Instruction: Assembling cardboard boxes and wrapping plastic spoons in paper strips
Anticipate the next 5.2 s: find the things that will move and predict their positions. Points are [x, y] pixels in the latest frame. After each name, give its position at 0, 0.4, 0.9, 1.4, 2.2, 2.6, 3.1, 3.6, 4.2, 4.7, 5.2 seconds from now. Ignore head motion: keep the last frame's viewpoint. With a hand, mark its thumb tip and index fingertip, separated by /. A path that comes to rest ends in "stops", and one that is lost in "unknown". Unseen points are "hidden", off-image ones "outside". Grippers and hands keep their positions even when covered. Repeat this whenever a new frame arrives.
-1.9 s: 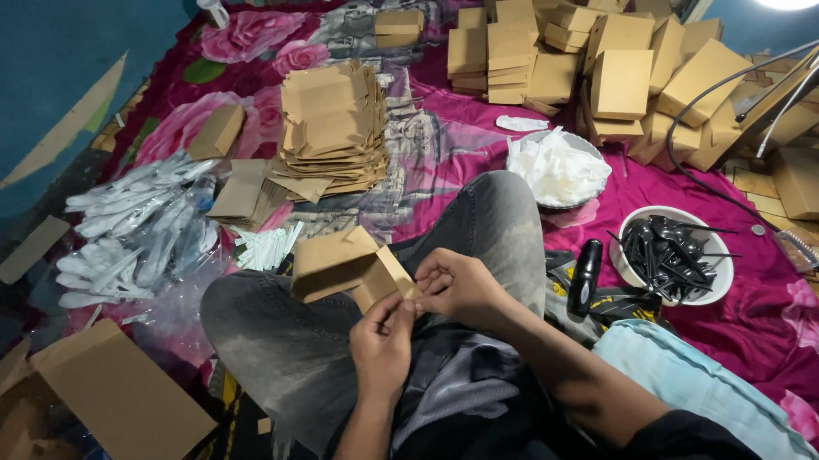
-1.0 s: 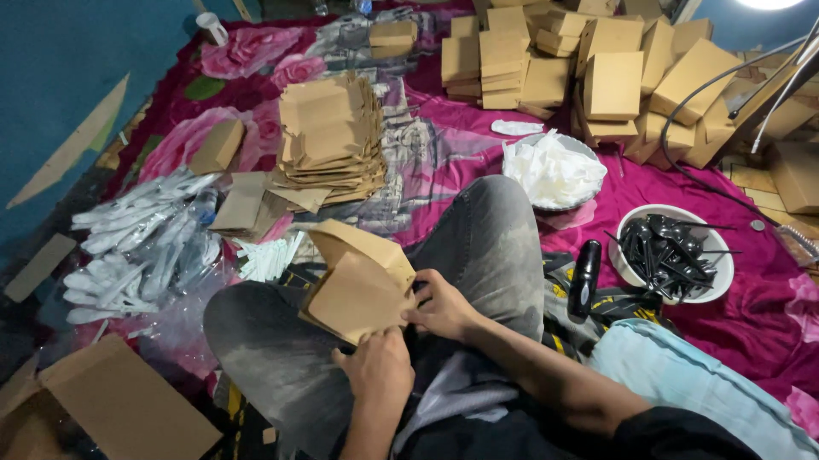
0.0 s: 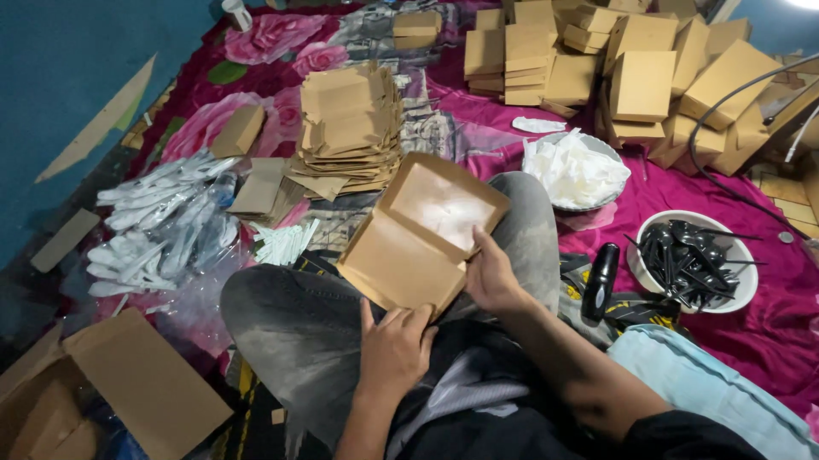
brown cardboard clamshell box: [421, 238] [407, 231] [359, 197] [391, 241] [400, 244] stops
beige paper liner sheet: [258, 187] [258, 187] [258, 187] [258, 187] [261, 177] [262, 177] [260, 182] [300, 121] [380, 127] [380, 169] [389, 208]
left hand: [435, 332]/[430, 317] [341, 233]/[305, 207] [337, 206]/[313, 188] [362, 246]/[344, 232] [247, 210]/[263, 207] [249, 214]/[257, 215] [234, 202]/[235, 195] [323, 175]/[334, 164] [342, 147]/[348, 143] [334, 164]/[332, 148] [355, 203]/[344, 201]
right hand: [475, 227]/[446, 228] [456, 198]/[434, 215] [395, 166]/[400, 190] [426, 232]/[415, 227] [417, 151]/[416, 141] [417, 156]/[420, 149] [418, 159]/[419, 151] [420, 100]/[396, 120] [422, 116]/[398, 121] [416, 165]/[420, 159] [415, 193]/[424, 194]

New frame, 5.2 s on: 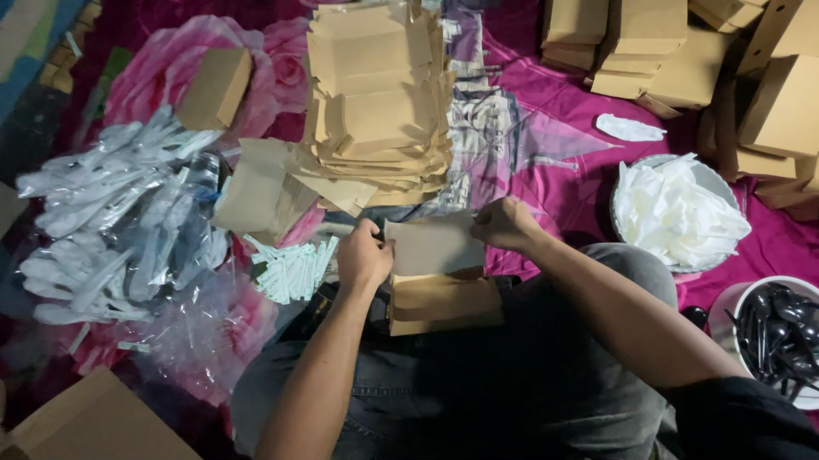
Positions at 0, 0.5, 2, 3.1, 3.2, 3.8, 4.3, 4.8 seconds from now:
beige paper liner sheet: [434, 244] [435, 247] [427, 249] [424, 250] [425, 252] [430, 253] [431, 253] [430, 261]
left hand: [392, 241]/[377, 235] [396, 253]/[390, 247] [397, 281]/[397, 268] [392, 272]/[397, 271] [393, 272]/[398, 273] [391, 268]/[400, 264] [396, 264]/[402, 257] [336, 252]/[328, 242]
right hand: [470, 230]/[480, 229] [468, 242]/[475, 237] [468, 279]/[459, 263] [463, 252]/[465, 242] [460, 255]/[459, 239] [462, 274]/[459, 248] [466, 269]/[469, 265] [617, 266]/[609, 251]

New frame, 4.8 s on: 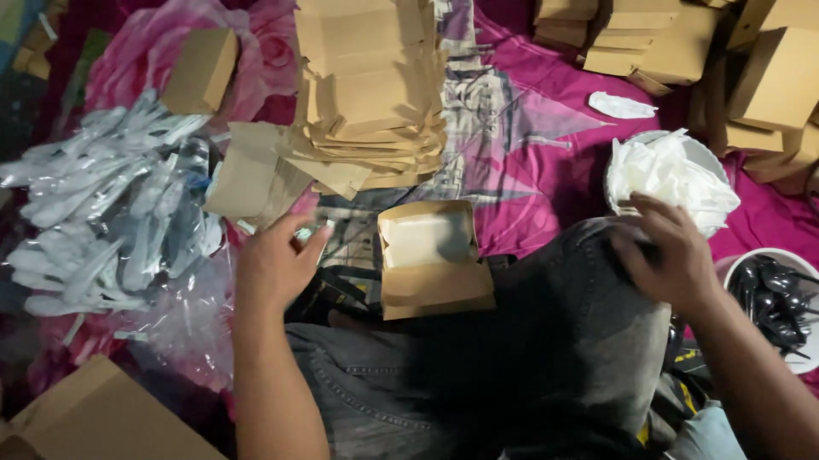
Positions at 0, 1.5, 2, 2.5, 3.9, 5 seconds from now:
white paper napkin strip: hidden hidden [668, 166] [770, 189] [385, 388] outside
right hand: [611, 240]/[604, 224] [655, 222]/[677, 201] [636, 195]/[639, 192] [794, 195]/[792, 193] [755, 300]/[754, 296] [776, 342]/[773, 345]

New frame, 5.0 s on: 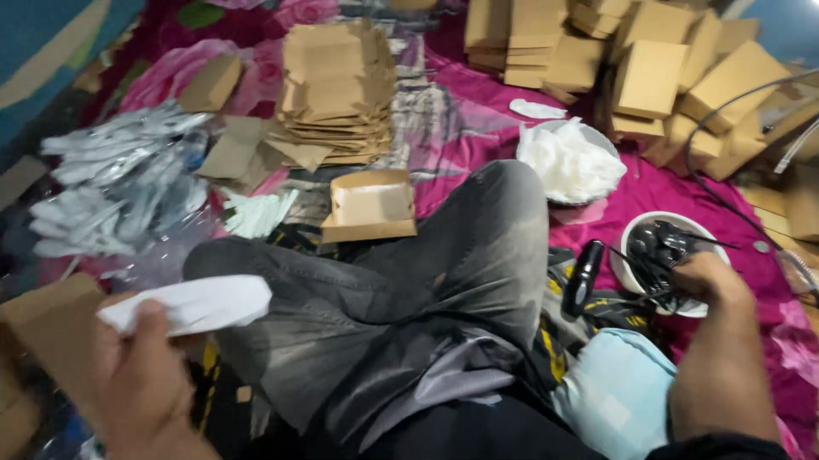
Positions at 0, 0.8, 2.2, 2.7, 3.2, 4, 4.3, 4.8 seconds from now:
white paper napkin strip: [192, 305] [355, 279] [382, 283] [366, 264] [282, 326] [267, 342] [263, 349] [260, 351]
black plastic spork: [665, 277] [370, 278] [403, 293] [429, 247] [328, 306] [251, 333] [255, 341] [257, 341]
left hand: [149, 308]/[146, 301] [323, 277]/[327, 270] [353, 277]/[361, 277] [302, 272]/[304, 269] [225, 336]/[226, 343] [223, 348]/[225, 340] [218, 353]/[217, 347] [218, 353]/[216, 370]
right hand: [672, 273]/[674, 279] [403, 272]/[390, 260] [426, 298]/[427, 286] [449, 260]/[451, 256] [354, 305]/[358, 301] [277, 323]/[267, 321] [282, 333]/[277, 326] [282, 333]/[281, 334]

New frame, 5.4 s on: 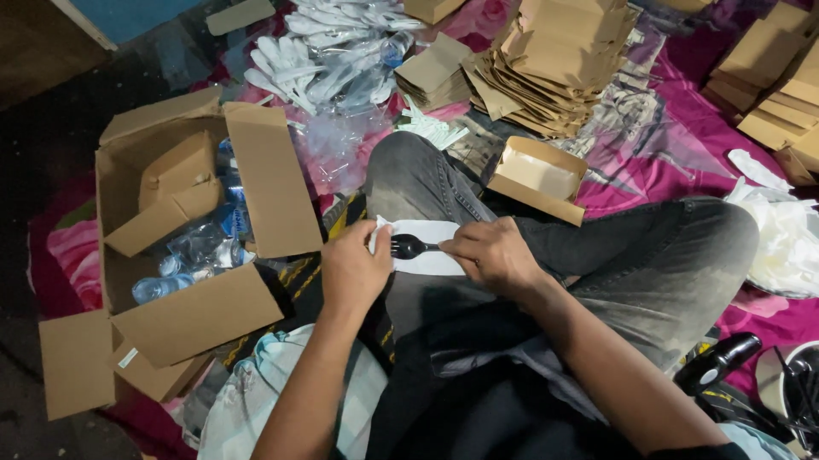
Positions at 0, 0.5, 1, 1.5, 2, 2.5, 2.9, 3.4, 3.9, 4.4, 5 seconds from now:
white paper napkin strip: [422, 252] [427, 246] [414, 242] [411, 248] [415, 253] [408, 245] [410, 246] [417, 247] [425, 249] [425, 243] [402, 243]
left hand: [384, 227]/[378, 230] [420, 260]/[410, 242] [408, 271]/[415, 257] [407, 274]/[413, 264] [412, 279]/[415, 264] [411, 284]/[410, 272] [404, 283]/[404, 286] [404, 249]/[395, 245] [381, 241]/[378, 238] stops
right hand: [447, 250]/[446, 252] [448, 253]/[446, 252] [427, 248]/[433, 245] [405, 237]/[389, 213] [402, 244]/[402, 233] [429, 252]/[399, 240] [414, 275]/[403, 248] [418, 275]/[407, 247] [472, 240]/[469, 236] [475, 226]/[476, 226] [404, 267]/[398, 245]

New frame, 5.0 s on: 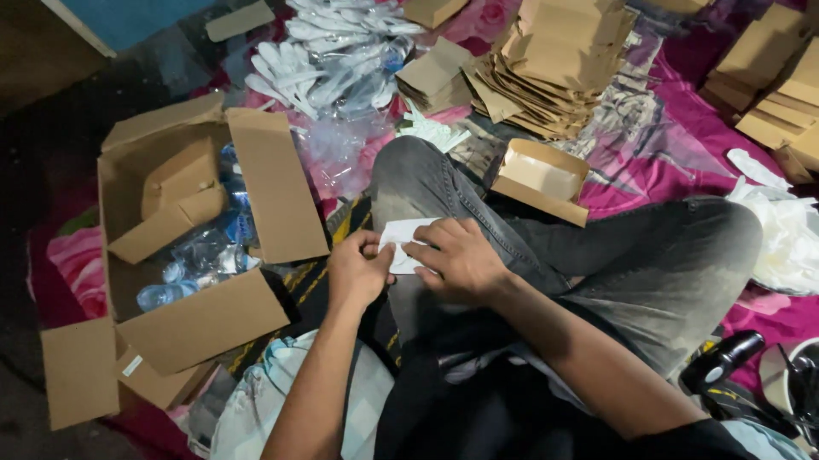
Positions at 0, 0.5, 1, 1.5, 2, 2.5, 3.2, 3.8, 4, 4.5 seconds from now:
black plastic spork: [427, 246] [414, 245] [413, 244] [428, 248] [465, 247] hidden hidden hidden hidden [393, 241]
left hand: [391, 248]/[389, 245] [357, 258]/[359, 229] [389, 260]/[396, 256] [395, 254]/[388, 253] [390, 251]/[384, 254] [389, 246]/[373, 242] [392, 256]/[387, 242] [387, 254]/[389, 237] [381, 256]/[390, 241] [380, 248]/[393, 229]
right hand: [413, 269]/[406, 248] [407, 285]/[405, 252] [405, 285]/[404, 252] [432, 265]/[426, 258] [448, 251]/[452, 246] [455, 248]/[459, 239] [456, 241]/[463, 227] [456, 239]/[460, 237] [462, 238]/[462, 227] [458, 249]/[456, 245]

